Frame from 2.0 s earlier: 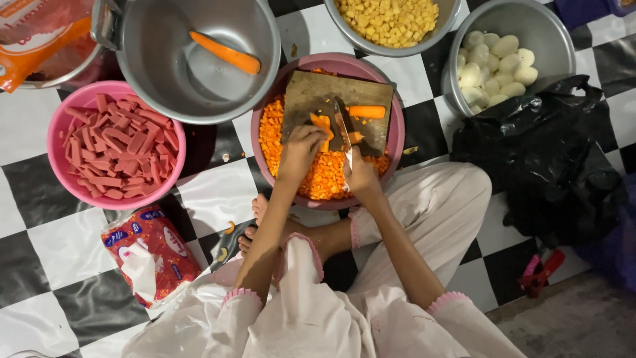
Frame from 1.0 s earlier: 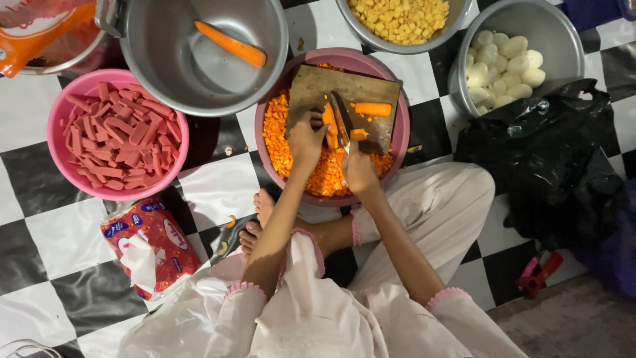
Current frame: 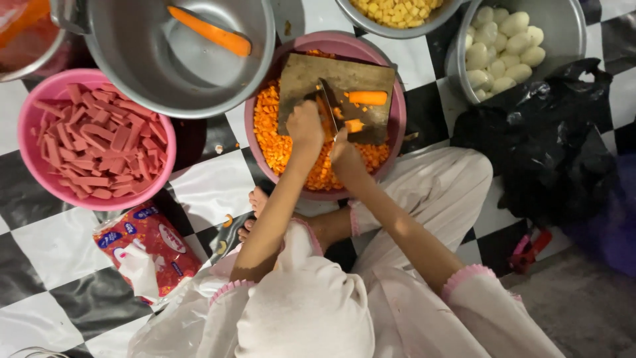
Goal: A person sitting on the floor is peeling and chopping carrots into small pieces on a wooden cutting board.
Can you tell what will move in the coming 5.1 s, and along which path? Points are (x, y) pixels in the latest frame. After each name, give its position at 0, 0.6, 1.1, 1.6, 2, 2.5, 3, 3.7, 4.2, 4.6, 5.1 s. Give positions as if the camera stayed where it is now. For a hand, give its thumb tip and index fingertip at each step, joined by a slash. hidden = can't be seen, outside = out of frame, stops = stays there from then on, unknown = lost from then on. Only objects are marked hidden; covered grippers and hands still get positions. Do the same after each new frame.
kitchen knife: (329, 108) (333, 115) (327, 112) (327, 110) (325, 114) (324, 109) (323, 111) (321, 111) (341, 107) (382, 123) (390, 130)
left hand: (313, 116)/(317, 115) (322, 123)/(317, 115) (320, 121)/(316, 114) (315, 120)/(310, 113) (316, 118)/(312, 111) (318, 118)/(315, 112) (316, 120)/(313, 116) (316, 118)/(314, 114) (314, 114)/(311, 112) (312, 100)/(320, 94) (306, 101)/(308, 103)
right hand: (341, 148)/(343, 131) (341, 142)/(346, 136) (337, 149)/(339, 137) (339, 139)/(344, 129) (331, 141)/(339, 131) (330, 143)/(337, 131) (333, 145)/(340, 132) (332, 150)/(340, 130) (341, 145)/(353, 127) (376, 154)/(381, 151) (382, 161)/(387, 154)

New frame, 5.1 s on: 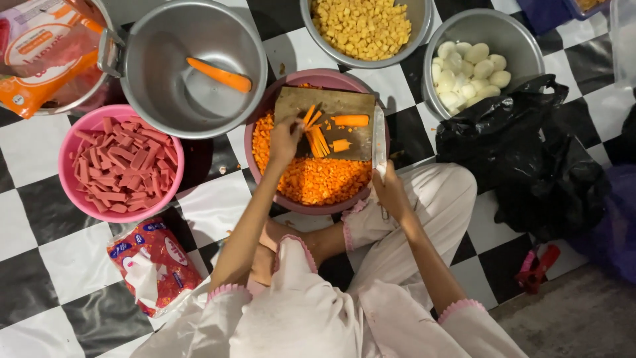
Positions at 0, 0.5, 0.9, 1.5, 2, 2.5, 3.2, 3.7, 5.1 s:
kitchen knife: (380, 143) (370, 143) (372, 143) (327, 131) (329, 131) (327, 128) (319, 127) (318, 130) (308, 125)
left hand: (303, 122)/(305, 123) (334, 133)/(304, 133) (313, 135)/(310, 129) (305, 146)/(309, 126) (308, 143)/(313, 136) (307, 143)/(311, 141) (307, 141)/(309, 142) stops
right hand: (374, 171)/(380, 166) (364, 172)/(371, 169) (361, 174)/(373, 164) (338, 165)/(340, 153) (344, 160)/(344, 149) (344, 152)/(346, 142) (339, 156)/(337, 141) (336, 160)/(338, 146) (327, 156)/(330, 142)

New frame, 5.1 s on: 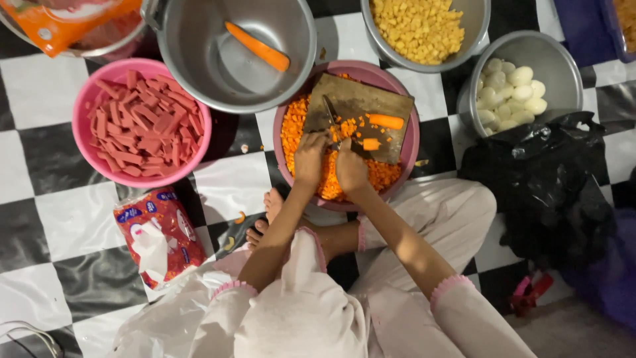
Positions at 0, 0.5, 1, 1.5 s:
left hand: (331, 141)/(329, 143) (327, 142)/(329, 145) (328, 143)/(326, 145) (319, 148)/(324, 144)

